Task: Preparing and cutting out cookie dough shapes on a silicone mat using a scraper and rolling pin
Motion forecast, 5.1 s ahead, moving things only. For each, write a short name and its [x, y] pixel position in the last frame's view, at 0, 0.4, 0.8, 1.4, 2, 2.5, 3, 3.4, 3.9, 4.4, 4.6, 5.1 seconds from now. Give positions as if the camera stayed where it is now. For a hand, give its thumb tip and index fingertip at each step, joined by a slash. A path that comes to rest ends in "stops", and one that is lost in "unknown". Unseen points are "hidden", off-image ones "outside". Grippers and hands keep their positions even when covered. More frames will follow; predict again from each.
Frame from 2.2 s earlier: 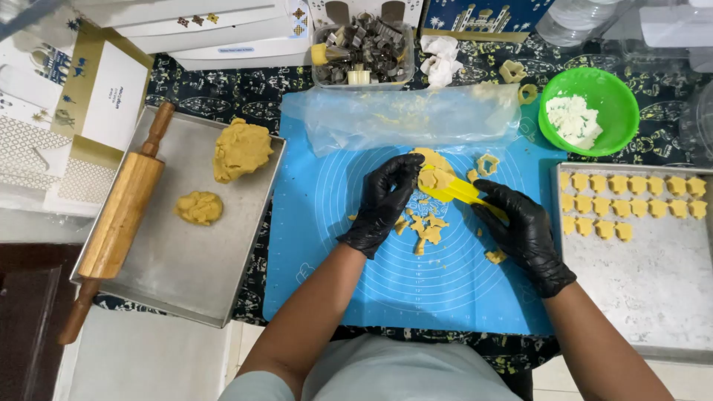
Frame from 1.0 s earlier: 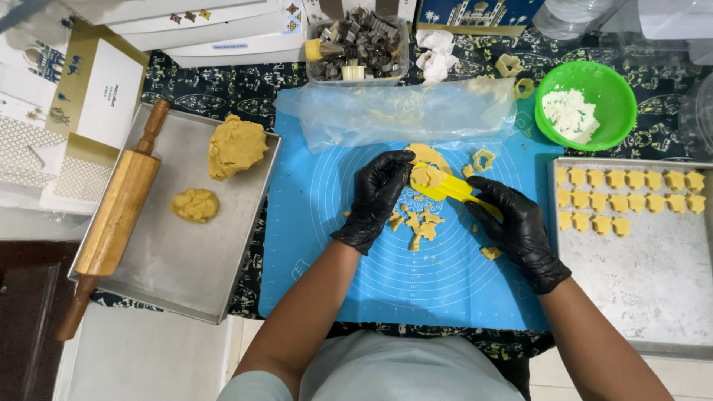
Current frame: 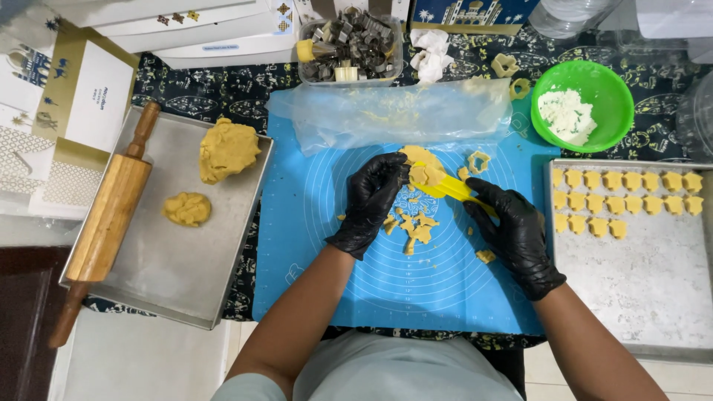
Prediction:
yellow plastic spatula: [456, 188] [457, 187] [459, 189] [460, 186] [458, 188] [464, 184] [473, 178] [476, 178] stops
cut-out dough cookie: [419, 175] [421, 173] [421, 175] [420, 176] [417, 179] [421, 176] [424, 179] [426, 181] [426, 181] [427, 178] [459, 177] [572, 174]
left hand: [400, 171]/[404, 154] [402, 173]/[403, 154] [403, 175]/[402, 150] [409, 180]/[406, 159] [400, 170]/[404, 148] [403, 174]/[407, 155] [399, 174]/[405, 155] [375, 163]/[380, 144] [354, 163]/[356, 144] [359, 160]/[362, 145] stops
right hand: [467, 204]/[467, 180] [470, 202]/[471, 178] [471, 205]/[472, 179] [473, 202]/[475, 178] [468, 202]/[469, 177] [475, 198]/[478, 175] [481, 193]/[491, 178] [495, 193]/[500, 170] [433, 200]/[436, 171] [431, 198]/[436, 160] [438, 188]/[439, 161] [596, 176]/[585, 175]

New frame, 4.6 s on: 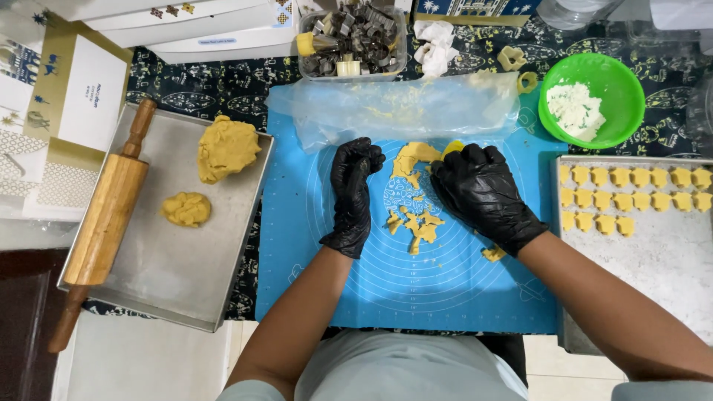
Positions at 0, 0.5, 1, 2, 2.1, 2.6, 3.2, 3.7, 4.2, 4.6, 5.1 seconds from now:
yellow plastic spatula: [455, 147] [455, 147] [455, 147] [455, 147] [455, 147] [455, 147] [455, 147] [455, 147] [497, 174] [493, 187] [453, 203]
cut-out dough cookie: [466, 175] [584, 172] [655, 215] [642, 223] stops
left hand: [363, 159]/[367, 142] [363, 161]/[367, 145] [361, 161]/[366, 146] [359, 161]/[365, 146] [359, 161]/[365, 146] [362, 159]/[368, 146] [362, 160]/[368, 146] [368, 160]/[371, 146] [384, 167]/[382, 146] [382, 166]/[381, 146] [382, 171]/[375, 144]
right hand: [443, 186]/[444, 159] [608, 174]/[596, 172] [665, 225]/[659, 224] [648, 226]/[657, 215] [645, 227]/[654, 214] [640, 232]/[659, 210] [638, 227]/[665, 208] [509, 203]/[513, 172] [517, 199]/[514, 168] [503, 205]/[502, 172] [462, 229]/[467, 207]

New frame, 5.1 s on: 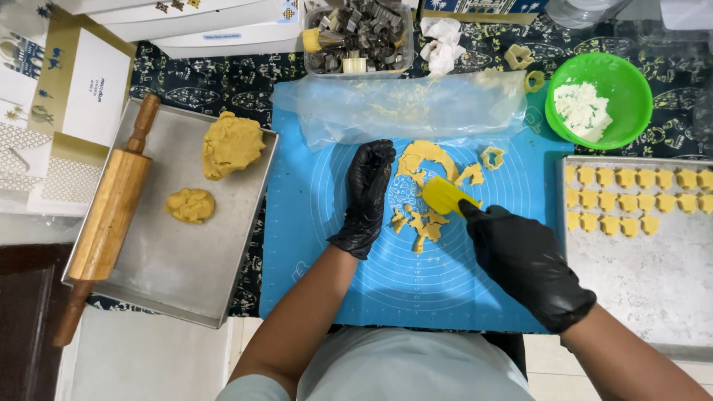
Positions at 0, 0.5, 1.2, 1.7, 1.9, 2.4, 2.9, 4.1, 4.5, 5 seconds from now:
yellow plastic spatula: [459, 203] [450, 184] [451, 189] [457, 182] [464, 176] [472, 179] [474, 179] [474, 170] stops
cut-out dough cookie: hidden hidden [418, 169] [420, 162] [423, 158] [422, 163] [417, 169] [440, 190] stops
left hand: [388, 169]/[381, 142] [388, 169]/[380, 142] [384, 164]/[380, 138] [390, 164]/[397, 136] [392, 164]/[399, 138] [397, 166]/[402, 144] [407, 169]/[401, 147] [440, 194]/[436, 172] [437, 188]/[431, 162] [440, 187]/[434, 162]
right hand: [468, 229]/[473, 207] [457, 212]/[463, 198] [461, 210]/[458, 183] [465, 207]/[465, 173] [469, 200]/[471, 169] [473, 203]/[481, 169] [476, 204]/[487, 172] [452, 191]/[450, 180] [450, 200]/[453, 183] [459, 199]/[461, 182]

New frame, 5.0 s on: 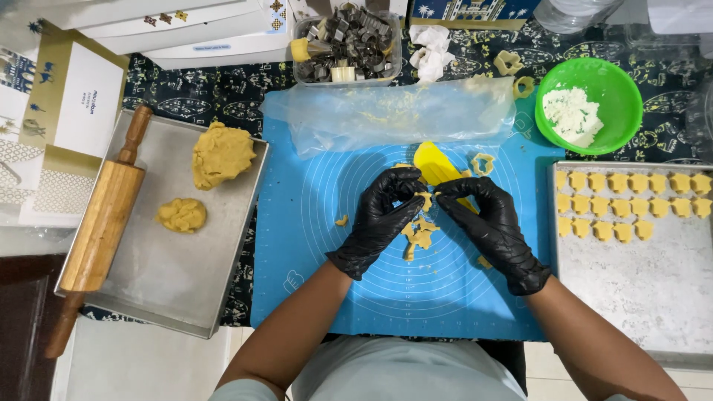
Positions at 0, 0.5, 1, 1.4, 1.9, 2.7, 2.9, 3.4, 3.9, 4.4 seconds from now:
yellow plastic spatula: [451, 177] [451, 177] [451, 177] [451, 177] [451, 177] [451, 177] [451, 177] [457, 191] [471, 188] [531, 178]
cut-out dough cookie: [424, 200] [425, 195] [432, 195] [572, 180] [667, 232] stops
left hand: [426, 195]/[420, 171] [413, 191]/[413, 162] [419, 200]/[419, 161] [406, 193]/[408, 166] [400, 191]/[404, 169] [401, 191]/[407, 173] [386, 176]/[392, 167] [339, 182]/[331, 153] [347, 230]/[342, 222] [400, 227]/[402, 204]
right hand: [446, 207]/[448, 191] [447, 192]/[450, 176] [435, 201]/[444, 162] [574, 188]/[574, 153] [676, 227]/[681, 213] [687, 225]/[680, 212] [682, 191]/[692, 178] [460, 220]/[463, 183] [491, 201]/[481, 182] [528, 210]/[546, 174]

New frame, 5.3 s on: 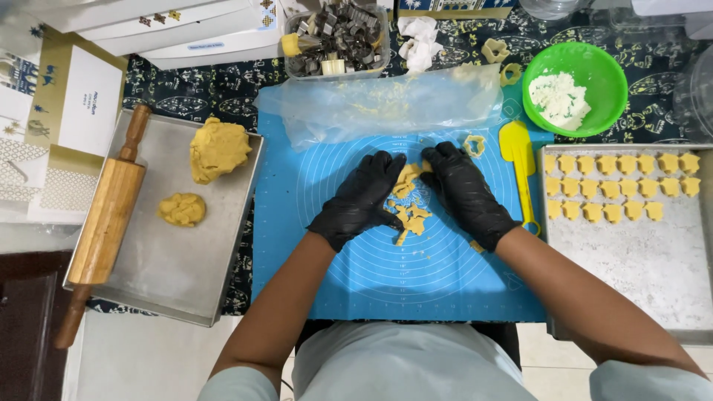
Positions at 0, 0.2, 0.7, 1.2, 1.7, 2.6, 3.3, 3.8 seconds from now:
left hand: [403, 242]/[408, 160] [404, 229]/[412, 172] [406, 271]/[391, 180] [414, 235]/[394, 178] [409, 238]/[394, 177] [398, 224]/[392, 176] [409, 232]/[392, 167] [419, 231]/[396, 169]
right hand: [424, 175]/[424, 155] [428, 171]/[424, 159] [481, 225]/[471, 207] [459, 187]/[459, 187] [426, 172]/[421, 147] [415, 136]/[412, 136] [444, 174]/[434, 152] [422, 206]/[421, 172]

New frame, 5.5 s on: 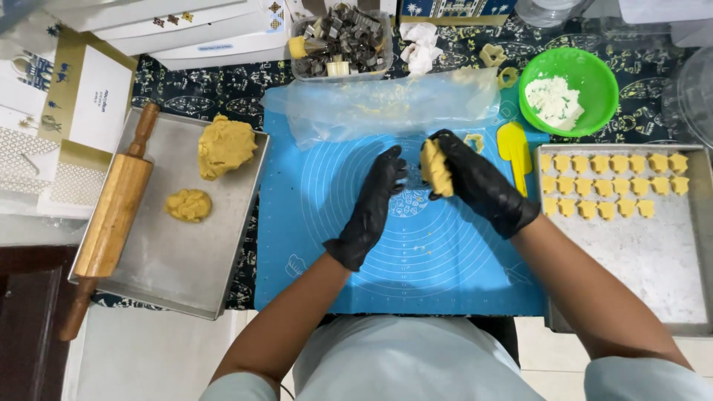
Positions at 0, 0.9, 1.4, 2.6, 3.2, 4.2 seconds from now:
bunch of cookie dough scraps: [436, 168] [392, 182] [403, 178] [469, 160] hidden hidden
left hand: [376, 166]/[395, 153] [379, 141]/[413, 148] [370, 138]/[420, 139] [389, 199]/[378, 160] [337, 184]/[310, 153] [328, 170]/[295, 139]
right hand: [441, 139]/[421, 150] [397, 194]/[395, 189] [397, 176]/[389, 146] [469, 135]/[450, 132] [397, 147]/[398, 136] [416, 209]/[403, 195]

